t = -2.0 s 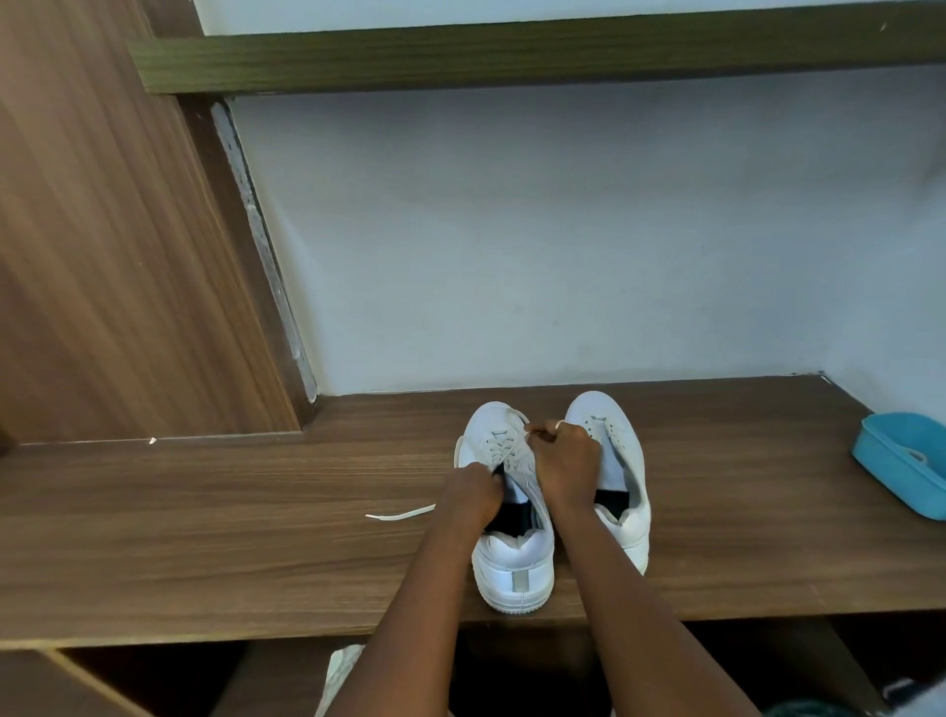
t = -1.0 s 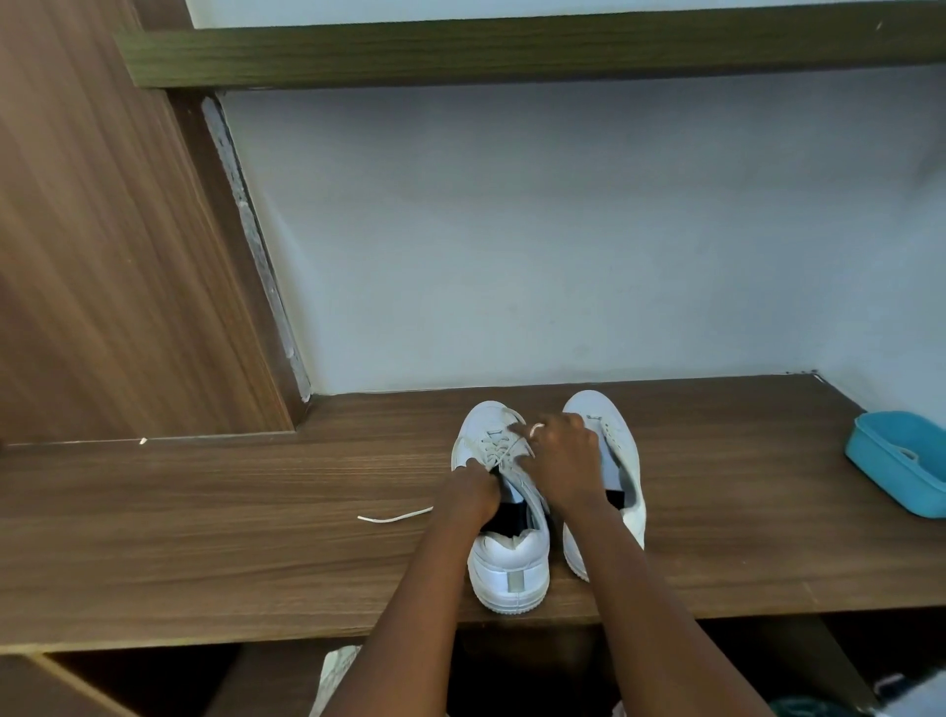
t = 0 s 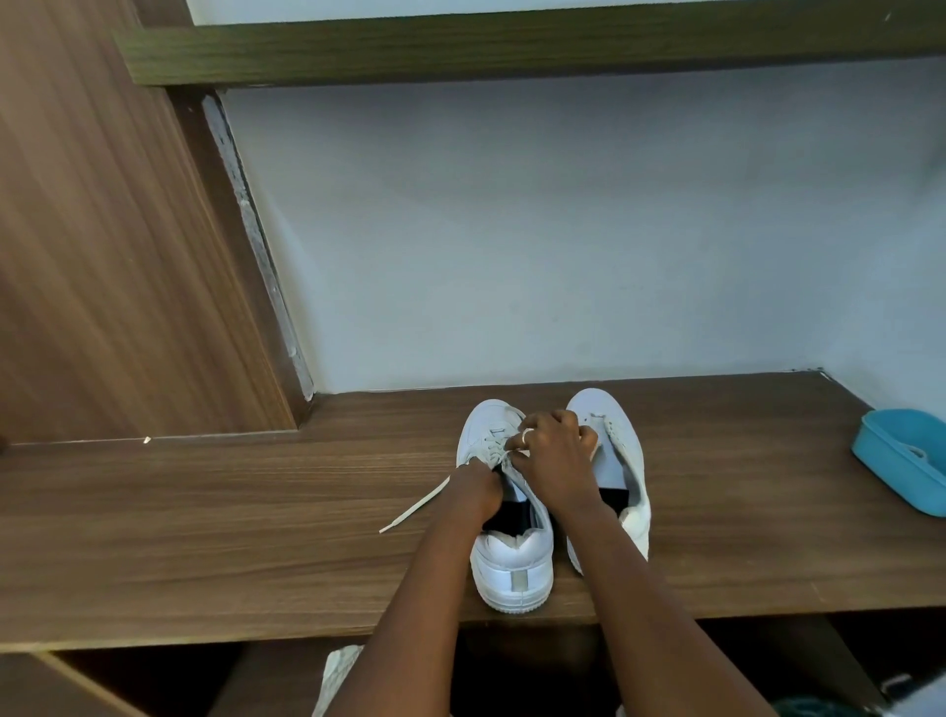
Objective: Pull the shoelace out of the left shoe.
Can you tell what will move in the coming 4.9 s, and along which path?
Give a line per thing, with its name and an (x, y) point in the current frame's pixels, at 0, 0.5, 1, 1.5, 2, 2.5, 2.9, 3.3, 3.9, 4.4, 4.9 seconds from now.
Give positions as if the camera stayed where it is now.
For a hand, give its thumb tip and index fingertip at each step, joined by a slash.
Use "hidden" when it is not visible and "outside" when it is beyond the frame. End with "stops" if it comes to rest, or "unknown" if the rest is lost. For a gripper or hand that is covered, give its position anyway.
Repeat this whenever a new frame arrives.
left hand: (485, 469)/(484, 470) (486, 478)/(478, 492) (488, 476)/(485, 482) (484, 476)/(483, 477) (478, 477)/(477, 477) (481, 473)/(479, 479) (480, 475)/(480, 477) (480, 477)/(481, 475) (481, 475)/(472, 465) (483, 474)/(474, 468) (486, 470)/(479, 470)
right hand: (516, 444)/(510, 435) (579, 429)/(569, 423) (539, 427)/(536, 427) (523, 446)/(512, 434) (574, 423)/(566, 422) (515, 437)/(514, 433) (557, 424)/(551, 426) (520, 441)/(509, 435) (525, 449)/(511, 433) (531, 441)/(516, 434) (557, 439)/(550, 438)

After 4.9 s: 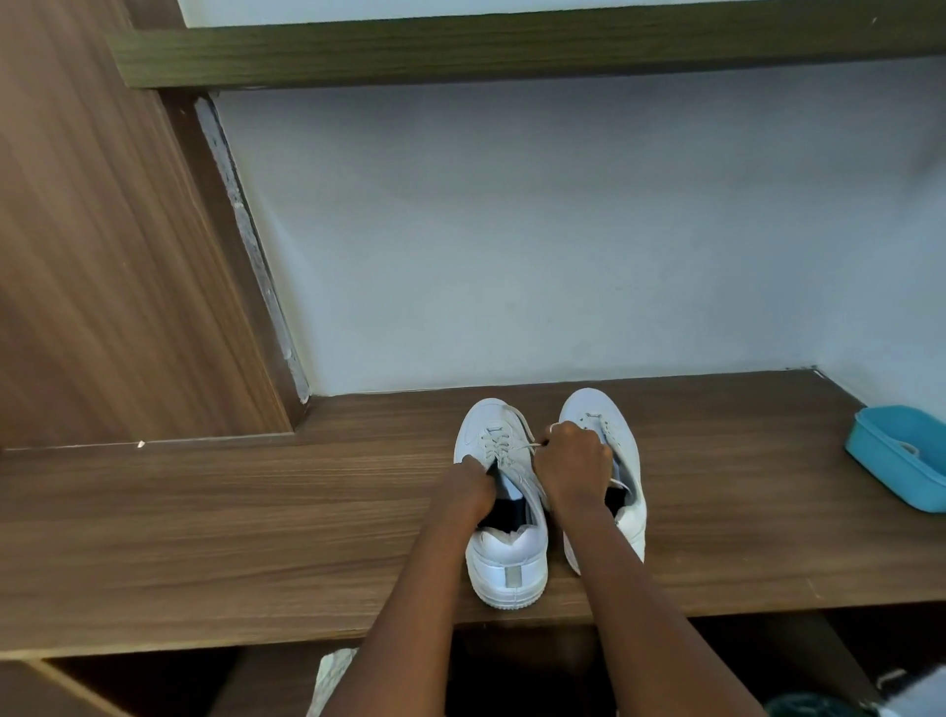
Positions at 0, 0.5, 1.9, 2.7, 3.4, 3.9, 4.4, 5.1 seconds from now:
white shoelace: (506, 442) (502, 440) (498, 442) (497, 442) (490, 447) stops
left hand: (482, 471)/(476, 471) (488, 453)/(497, 455) (467, 454)/(473, 421) (470, 455)/(484, 423) (436, 456)/(446, 437) (454, 441)/(463, 430) (462, 456)/(474, 418) (445, 448)/(452, 430)
right hand: (553, 439)/(546, 438) (520, 456)/(507, 451) (527, 458)/(525, 457) (523, 458)/(523, 458) (507, 468)/(520, 463) (502, 473)/(530, 465) stops

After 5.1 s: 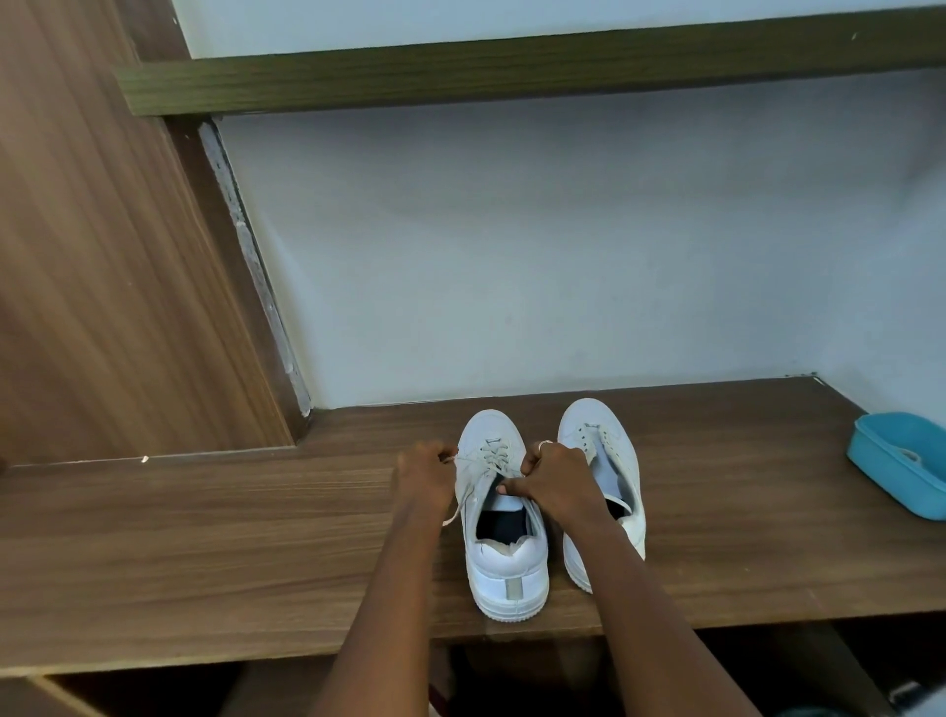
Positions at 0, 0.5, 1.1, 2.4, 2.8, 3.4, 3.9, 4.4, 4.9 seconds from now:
left hand: (444, 460)/(451, 442) (481, 466)/(496, 460) (416, 457)/(425, 446) (475, 477)/(482, 454) (447, 466)/(454, 467) (488, 459)/(494, 460) (475, 462)/(480, 460) (486, 464)/(491, 464) (471, 466)/(490, 450)

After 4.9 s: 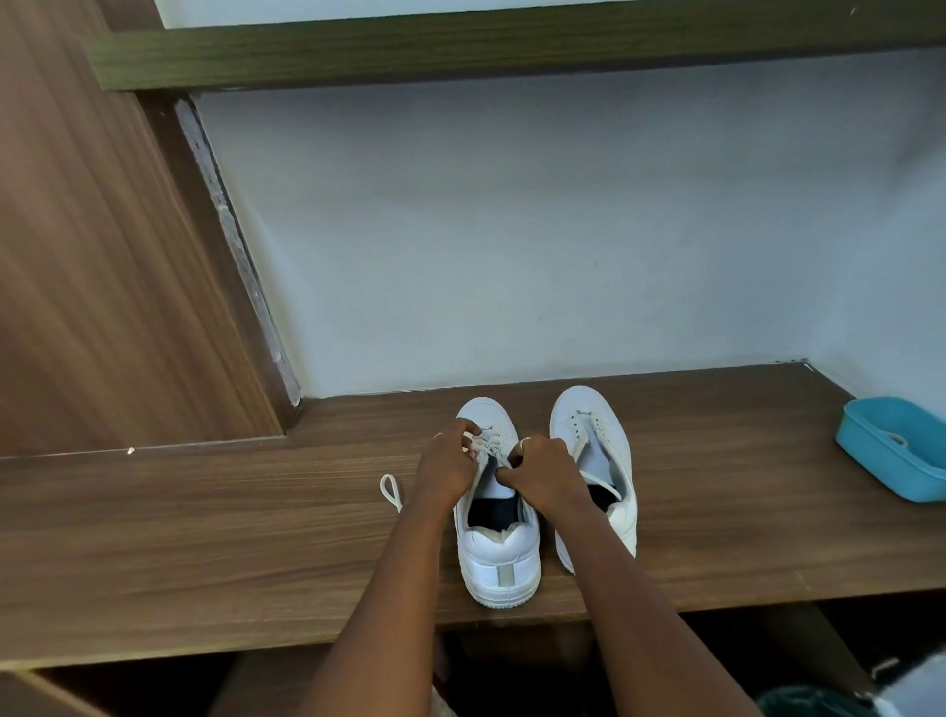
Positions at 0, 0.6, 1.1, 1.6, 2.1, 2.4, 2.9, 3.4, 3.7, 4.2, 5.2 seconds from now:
left hand: (463, 454)/(481, 438) (471, 441)/(477, 435) (476, 443)/(486, 433) (446, 440)/(452, 430) (468, 436)/(478, 434) (439, 433)/(447, 429) (473, 440)/(484, 432) (437, 443)/(445, 427) (473, 446)/(487, 432) (433, 438)/(444, 429) (428, 425)/(432, 416)

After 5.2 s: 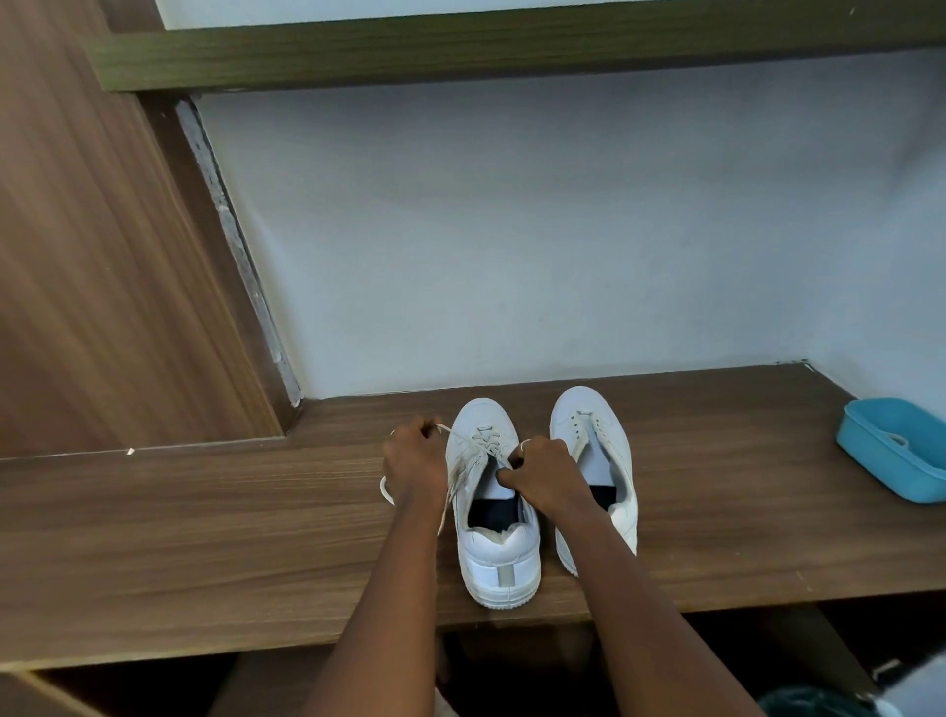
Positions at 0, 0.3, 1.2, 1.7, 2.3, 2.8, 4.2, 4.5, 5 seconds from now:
left hand: (428, 426)/(432, 417) (459, 444)/(469, 416) (426, 436)/(434, 430) (463, 438)/(474, 432) (433, 445)/(442, 427) (443, 450)/(461, 443) (459, 451)/(461, 424) (462, 442)/(468, 433) (464, 447)/(480, 423)

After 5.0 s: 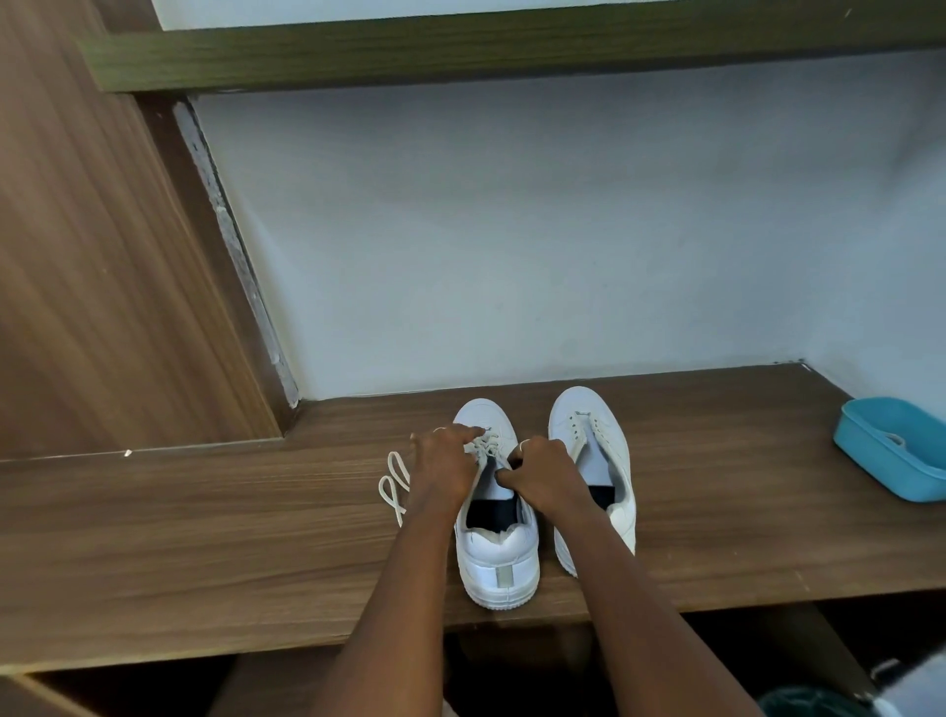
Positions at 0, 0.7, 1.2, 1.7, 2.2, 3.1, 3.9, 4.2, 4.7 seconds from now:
white shoelace: (477, 446) (468, 452) (394, 476) (398, 478) (417, 474) (484, 443) stops
left hand: (462, 447)/(479, 423) (428, 464)/(436, 445) (461, 471)/(460, 487) (472, 478)/(462, 485) (469, 455)/(468, 463) stops
right hand: (503, 477)/(526, 483) (496, 466)/(494, 442) (505, 456)/(497, 461) (489, 443)/(493, 457) (503, 438)/(490, 441) (519, 428)/(513, 423) (516, 425)/(517, 430) (538, 429)/(536, 423) (529, 428)/(533, 425)

